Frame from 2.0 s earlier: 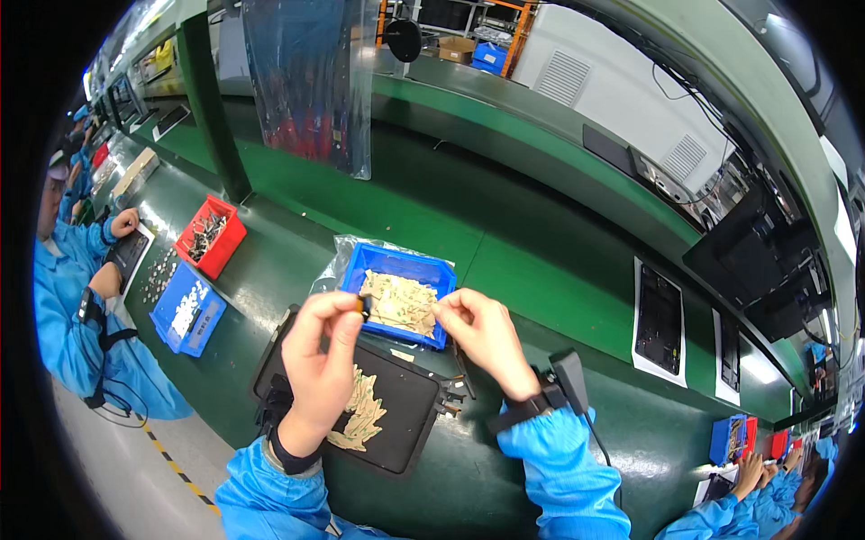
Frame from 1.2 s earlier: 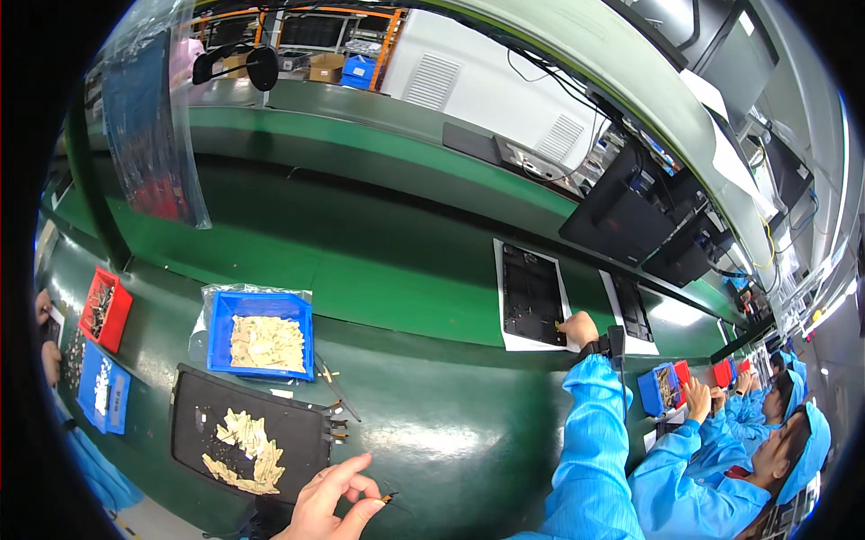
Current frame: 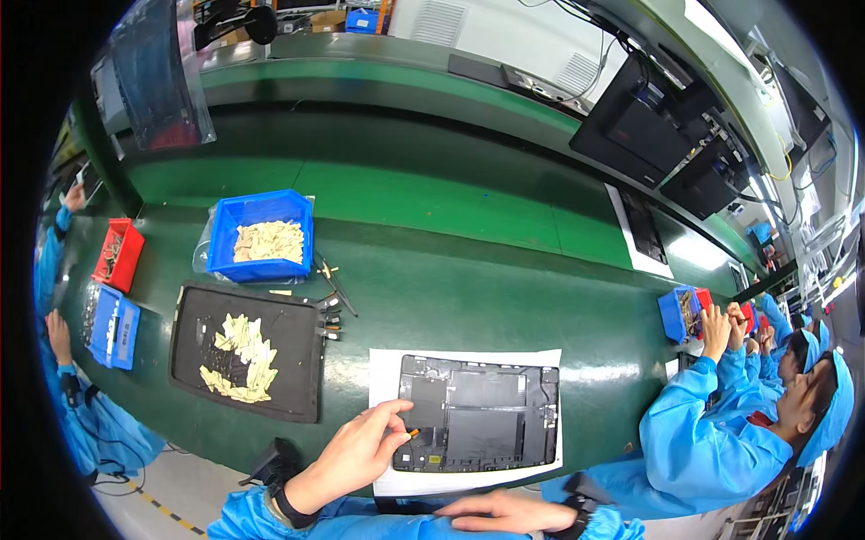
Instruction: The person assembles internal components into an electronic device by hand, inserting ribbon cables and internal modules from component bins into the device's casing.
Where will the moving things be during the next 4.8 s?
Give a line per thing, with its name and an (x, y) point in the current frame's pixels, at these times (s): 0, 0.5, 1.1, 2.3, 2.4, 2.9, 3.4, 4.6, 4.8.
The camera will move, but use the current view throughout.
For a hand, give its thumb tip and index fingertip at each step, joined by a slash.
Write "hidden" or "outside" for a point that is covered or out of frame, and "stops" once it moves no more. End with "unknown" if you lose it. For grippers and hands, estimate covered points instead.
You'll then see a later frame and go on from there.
small module with orange ribbon cable: (416, 433) (433, 440) (438, 411) (441, 368) stops
left hand: (405, 438)/(407, 404) (424, 443)/(429, 422) (428, 424)/(410, 405) (412, 415)/(424, 383) stops
right hand: (465, 495)/(457, 484) (414, 381)/(415, 370) (446, 410)/(439, 398) (453, 369)/(461, 370) (452, 370)/(461, 370) (451, 371)/(459, 371) (450, 373)/(457, 371) stops

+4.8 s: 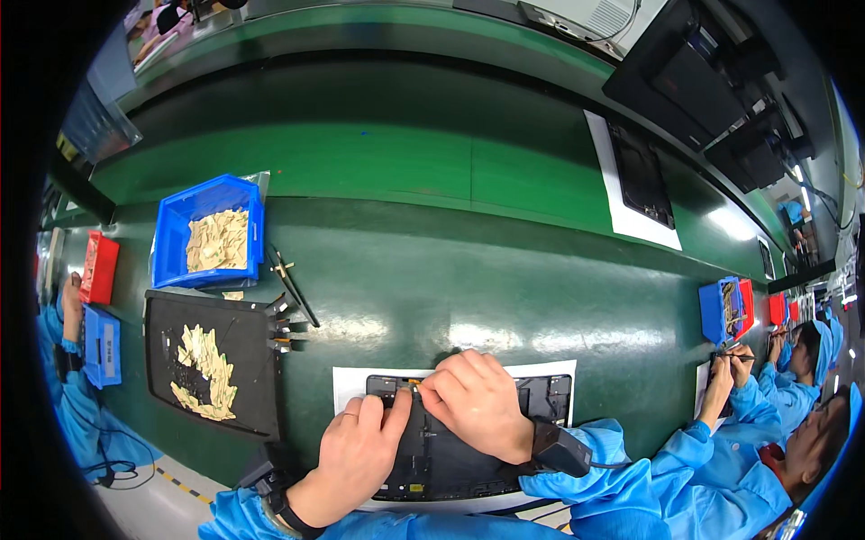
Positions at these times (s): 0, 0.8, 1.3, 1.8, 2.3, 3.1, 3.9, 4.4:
black tablet casing on white sheet: (457, 451) (457, 451) (457, 451) (457, 451) (457, 451) (467, 452) (373, 26) (251, 109)
black tablet casing on white sheet: (639, 174) (639, 174) (639, 174) (639, 174) (639, 174) (639, 174) (639, 174) (570, 156)
small module with orange ribbon cable: (412, 385) (412, 388) (412, 389) (412, 389) (412, 389) (430, 396) hidden hidden
left hand: (387, 429)/(402, 392) (397, 426)/(427, 389) (394, 428)/(404, 387) (391, 428)/(391, 411) (402, 434)/(401, 420) (376, 407)/(362, 384) (366, 425)/(335, 419) (410, 443)/(414, 426)
right hand: (426, 391)/(435, 386) (451, 369)/(455, 362) (442, 381)/(446, 371) (419, 380)/(430, 372) (415, 380)/(430, 371) (451, 401)/(464, 380) (497, 73)/(479, 74) (599, 187)/(610, 191)

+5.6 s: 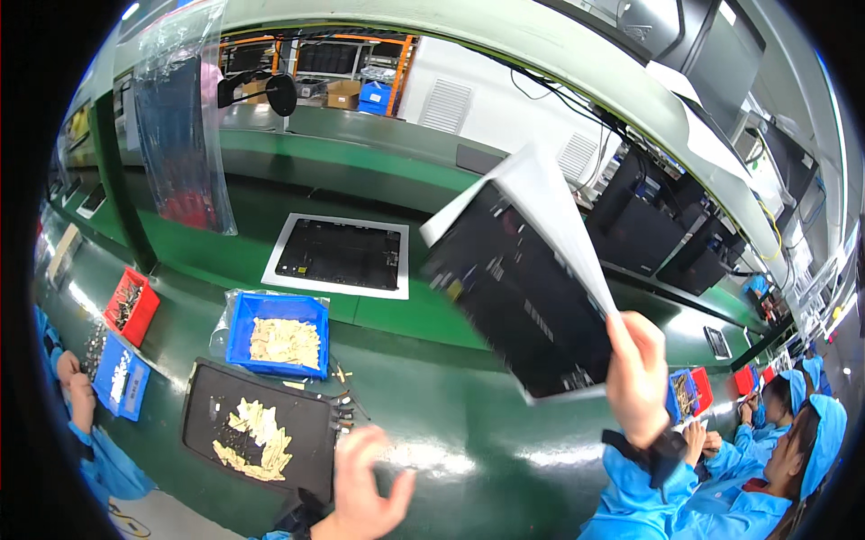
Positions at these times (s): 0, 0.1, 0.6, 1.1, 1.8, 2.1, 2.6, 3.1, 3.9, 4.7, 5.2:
black tablet casing on white sheet: (520, 290) (494, 388) (466, 497) (458, 512) stops
small module with orange ribbon cable: hidden hidden (343, 427) (343, 427) (343, 427) (342, 429) (408, 494) (428, 479) (416, 469) stops
left hand: (395, 470)/(375, 432) (358, 457)/(318, 407) (404, 537)/(395, 503) (397, 539)/(392, 520) (344, 487)/(332, 473) (338, 480)/(324, 463) (390, 493)/(389, 489) (403, 503)/(403, 491) (392, 505)/(397, 481) (392, 503)/(402, 481) (393, 502)/(405, 478)
right hand: (615, 343)/(605, 316) (640, 390)/(643, 366) (523, 453)/(510, 437) (419, 484)/(423, 472) (364, 421)/(373, 419) (350, 431)/(358, 429) (420, 497)/(423, 493) (441, 483)/(445, 482) (427, 473)/(435, 470) stops

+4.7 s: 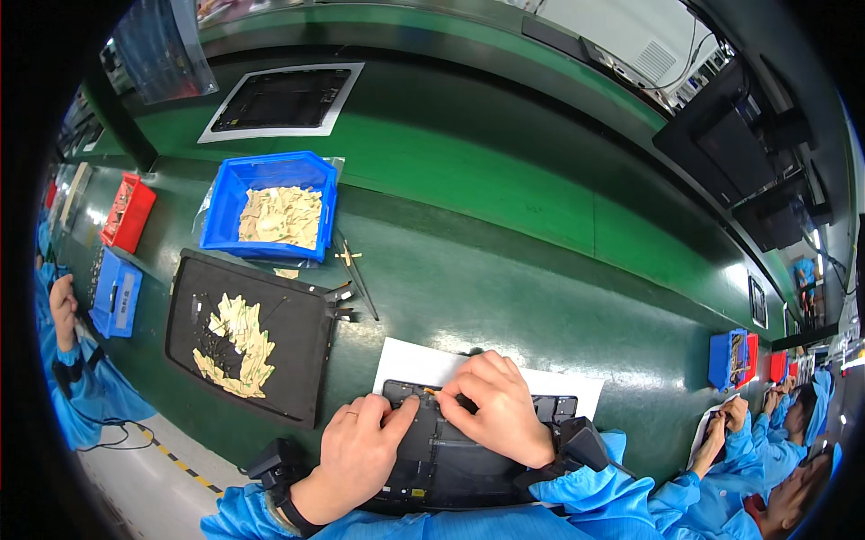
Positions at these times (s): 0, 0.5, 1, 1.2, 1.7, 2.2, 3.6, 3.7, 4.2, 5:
right hand: (445, 397)/(454, 396) (444, 398)/(453, 397) (443, 400)/(452, 399) (442, 399)/(453, 400) (443, 399)/(453, 399) (442, 397)/(458, 399) (445, 392)/(451, 382) (444, 393)/(448, 384) (436, 395)/(439, 386) (439, 393)/(439, 386)

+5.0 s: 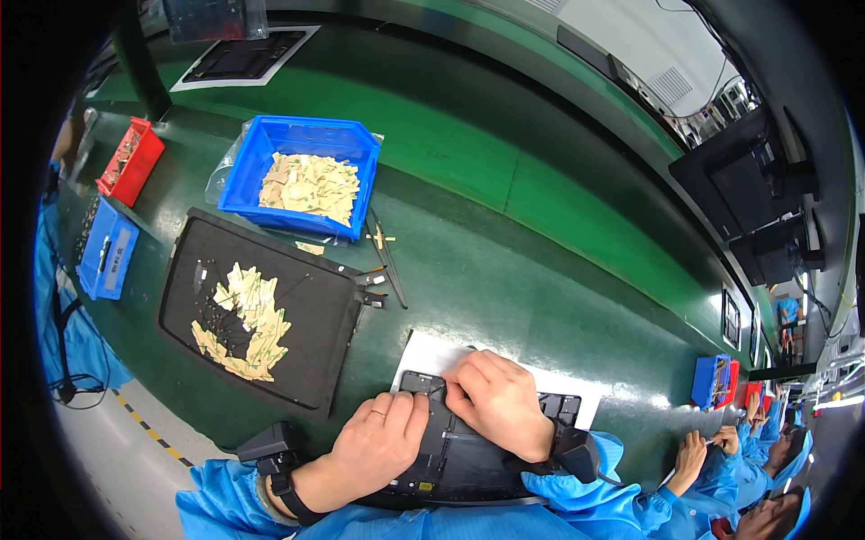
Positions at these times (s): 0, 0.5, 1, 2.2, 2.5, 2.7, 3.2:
black tablet casing on white sheet: (478, 445) (478, 445) (478, 445) (483, 450) (494, 437) (496, 430) (512, 135)
left hand: (410, 430)/(419, 395) (424, 423)/(420, 412) (429, 430)/(427, 422) (400, 401)/(407, 379) (396, 395)/(402, 371) (383, 419)/(383, 376) (442, 417)/(455, 389)
right hand: (454, 386)/(456, 379) (451, 384)/(455, 376) (445, 382)/(456, 375) (575, 391)/(556, 393) (641, 389)/(583, 364) (617, 433)/(586, 394) (575, 158)/(565, 164)

